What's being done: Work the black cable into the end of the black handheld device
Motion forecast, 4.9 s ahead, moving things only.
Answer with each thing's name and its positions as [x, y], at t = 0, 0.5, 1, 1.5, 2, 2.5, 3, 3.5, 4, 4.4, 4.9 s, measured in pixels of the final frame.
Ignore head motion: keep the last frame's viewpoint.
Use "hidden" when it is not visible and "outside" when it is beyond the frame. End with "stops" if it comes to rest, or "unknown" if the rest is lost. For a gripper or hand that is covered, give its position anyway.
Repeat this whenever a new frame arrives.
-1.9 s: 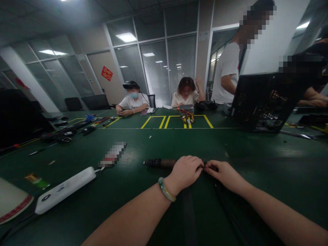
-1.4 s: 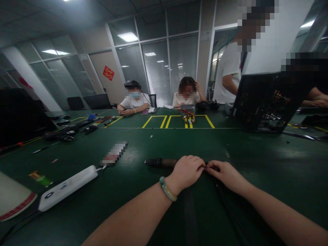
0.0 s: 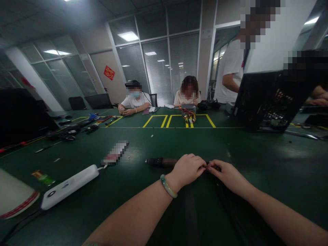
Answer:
black cable: [225, 202] [225, 203] [225, 202] [225, 201] [224, 200] [225, 204] [229, 210] [227, 207] [226, 205] stops

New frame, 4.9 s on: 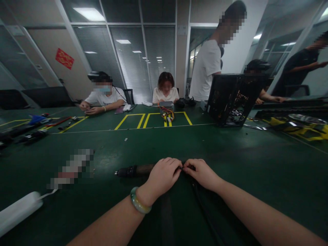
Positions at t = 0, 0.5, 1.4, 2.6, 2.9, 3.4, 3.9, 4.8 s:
black cable: [200, 203] [200, 202] [198, 200] [199, 200] [200, 200] [196, 195] [196, 195] [198, 197]

